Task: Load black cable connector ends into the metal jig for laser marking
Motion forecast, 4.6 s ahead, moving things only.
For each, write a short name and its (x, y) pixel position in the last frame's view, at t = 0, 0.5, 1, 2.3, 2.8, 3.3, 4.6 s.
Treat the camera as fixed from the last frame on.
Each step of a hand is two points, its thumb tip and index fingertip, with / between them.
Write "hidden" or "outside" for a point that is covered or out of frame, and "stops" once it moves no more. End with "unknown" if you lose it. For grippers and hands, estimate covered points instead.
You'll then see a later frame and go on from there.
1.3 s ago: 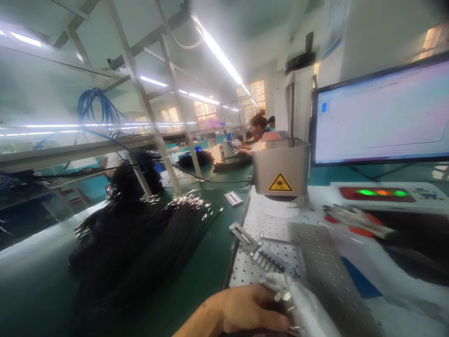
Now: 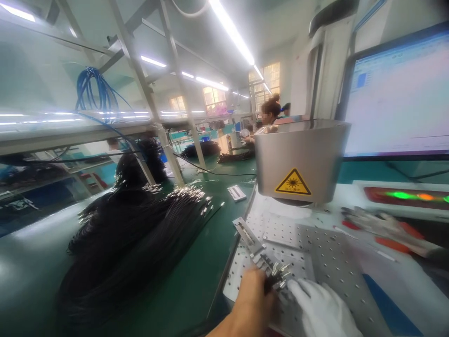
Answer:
bunch of black cables with metal connectors: (274, 280) (270, 281) (265, 273) (262, 270) (264, 271) (265, 272) (263, 274)
left hand: (271, 296)/(270, 294) (274, 302)/(270, 294) (266, 284)/(266, 286) (263, 281)/(260, 285) (261, 287)/(258, 285) (266, 290)/(265, 290) (254, 275)/(251, 280)
right hand: (311, 304)/(289, 284) (304, 298)/(286, 286) (310, 301)/(284, 283) (304, 304)/(275, 281) (303, 301)/(276, 279) (296, 301)/(270, 277) (288, 298)/(269, 278)

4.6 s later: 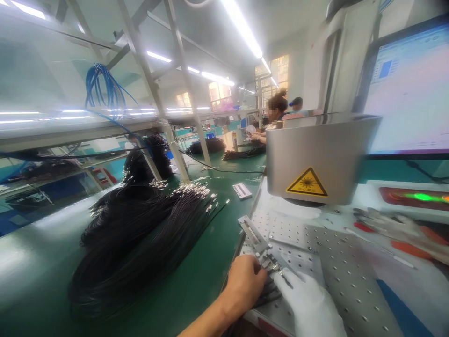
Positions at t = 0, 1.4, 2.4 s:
left hand: (260, 274)/(256, 278) (258, 276)/(263, 276) (253, 267)/(261, 270)
right hand: (294, 297)/(274, 277) (287, 294)/(269, 271) (288, 279)/(267, 266)

